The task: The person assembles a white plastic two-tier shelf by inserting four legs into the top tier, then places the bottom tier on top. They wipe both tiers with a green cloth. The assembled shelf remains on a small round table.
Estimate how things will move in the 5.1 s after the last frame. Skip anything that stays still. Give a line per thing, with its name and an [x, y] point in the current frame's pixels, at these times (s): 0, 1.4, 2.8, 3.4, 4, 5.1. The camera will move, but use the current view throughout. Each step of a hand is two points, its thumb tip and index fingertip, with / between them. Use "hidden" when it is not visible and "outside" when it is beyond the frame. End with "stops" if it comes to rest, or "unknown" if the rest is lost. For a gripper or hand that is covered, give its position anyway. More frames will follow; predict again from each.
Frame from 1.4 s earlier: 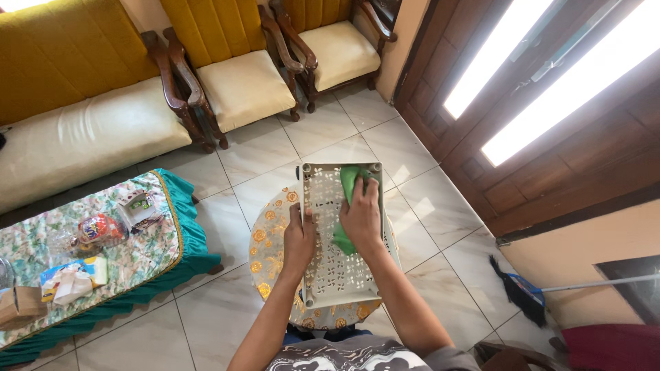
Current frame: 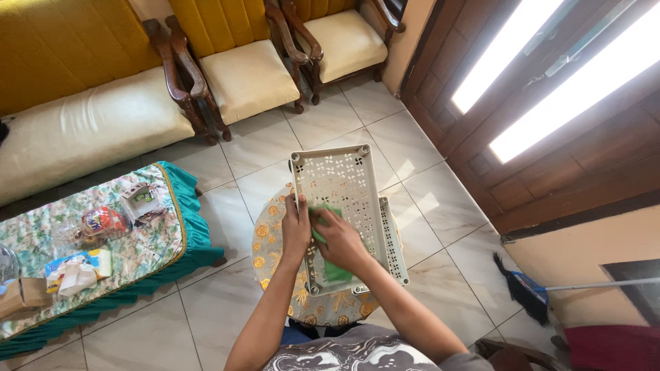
white perforated plastic shelf tier: [338, 218] [328, 217] [343, 234] [324, 213] [329, 223] [325, 225]
green cloth: [331, 241] [339, 246] [368, 207] [352, 225] [355, 209] [338, 209]
left hand: [301, 196]/[301, 198] [293, 193]/[291, 191] [314, 208]/[308, 205] [289, 196]/[281, 188] [297, 204]/[293, 201] [288, 202]/[285, 199]
right hand: [318, 239]/[309, 219] [328, 252]/[305, 235] [364, 196]/[367, 189] [357, 223]/[353, 202] [349, 205]/[353, 192] [342, 209]/[336, 179]

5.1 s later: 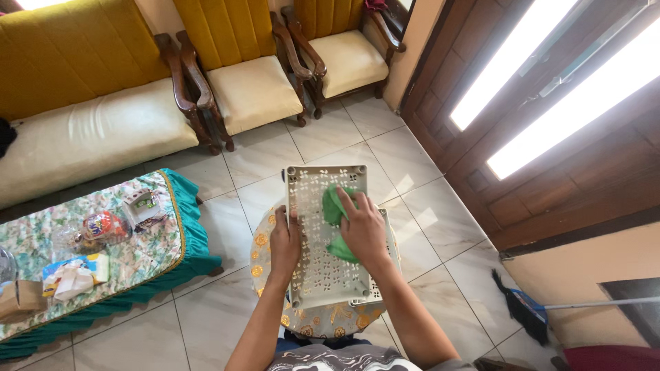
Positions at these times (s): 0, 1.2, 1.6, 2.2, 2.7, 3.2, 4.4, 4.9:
white perforated plastic shelf tier: [328, 235] [330, 238] [323, 233] [322, 221] [317, 220] [327, 229] [323, 225] [321, 225]
green cloth: [341, 220] [349, 251] [370, 254] [354, 287] [342, 254] [326, 254] [342, 258] [373, 263]
left hand: [293, 211]/[290, 208] [295, 214]/[291, 210] [290, 208]/[288, 207] [289, 206]/[287, 205] [281, 203]/[282, 201] [295, 204]/[292, 202] [287, 201]/[288, 201] [286, 200]/[287, 200]
right hand: [345, 219]/[340, 189] [355, 260]/[336, 242] [343, 266]/[342, 262] [354, 266]/[336, 263] [342, 263]/[338, 235] [331, 254]/[328, 224] [330, 265]/[316, 259] [346, 280]/[344, 277]

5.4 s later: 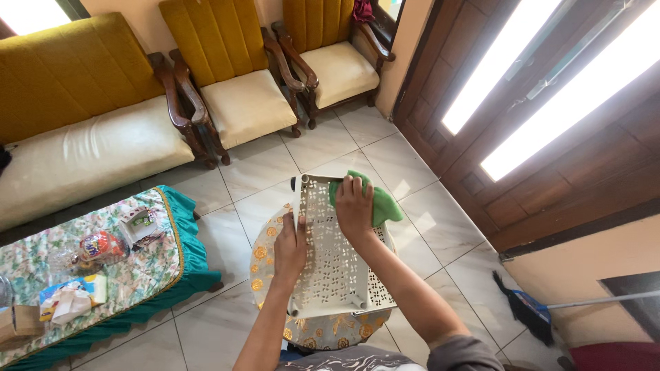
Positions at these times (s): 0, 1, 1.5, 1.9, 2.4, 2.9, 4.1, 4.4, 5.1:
white perforated plastic shelf tier: [331, 245] [315, 239] [336, 253] [334, 255] [327, 252] [320, 247] [329, 244] [329, 246] [311, 239]
green cloth: [369, 200] [367, 288] [327, 216] [350, 222] [348, 276] [341, 281] [327, 297] [347, 268] [327, 270]
left hand: [301, 218]/[294, 214] [283, 218]/[283, 222] [303, 225]/[302, 228] [307, 226]/[300, 226] [296, 228]/[295, 232] [287, 226]/[283, 224] [289, 225]/[294, 228] [291, 225]/[292, 226] [272, 224]/[275, 226]
right hand: [343, 200]/[344, 185] [349, 274]/[345, 268] [323, 208]/[315, 192] [350, 211]/[353, 200] [348, 263]/[353, 258] [346, 266]/[338, 252] [334, 307]/[312, 304] [353, 263]/[327, 256] [317, 274]/[294, 269]

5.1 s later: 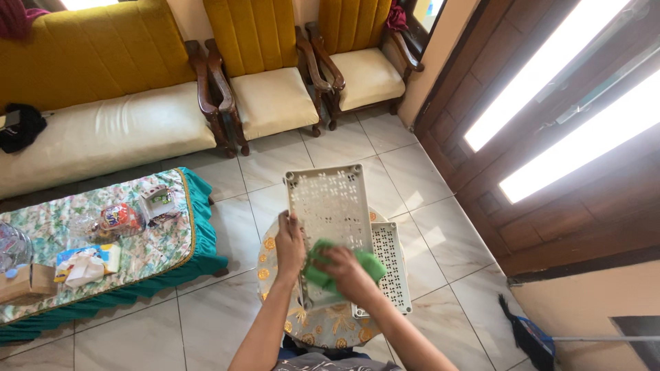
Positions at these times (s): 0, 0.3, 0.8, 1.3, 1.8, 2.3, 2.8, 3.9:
white perforated plastic shelf tier: [330, 234] [328, 229] [338, 246] [322, 234] [329, 240] [339, 247] [326, 224] [340, 222]
green cloth: [342, 266] [343, 285] [364, 208] [353, 265] [350, 213] [364, 225] [368, 277] [337, 278]
left hand: [294, 215]/[296, 217] [291, 212]/[292, 211] [303, 220]/[300, 217] [285, 218]/[293, 224] [296, 217]/[298, 218] [307, 222]/[307, 227] [294, 210]/[295, 214] [302, 203]/[306, 210]
right hand: [332, 269]/[310, 262] [336, 300]/[311, 292] [351, 199]/[345, 179] [345, 264]/[331, 239] [352, 219]/[342, 198] [354, 214]/[356, 202] [356, 262]/[354, 259] [329, 292]/[316, 278]

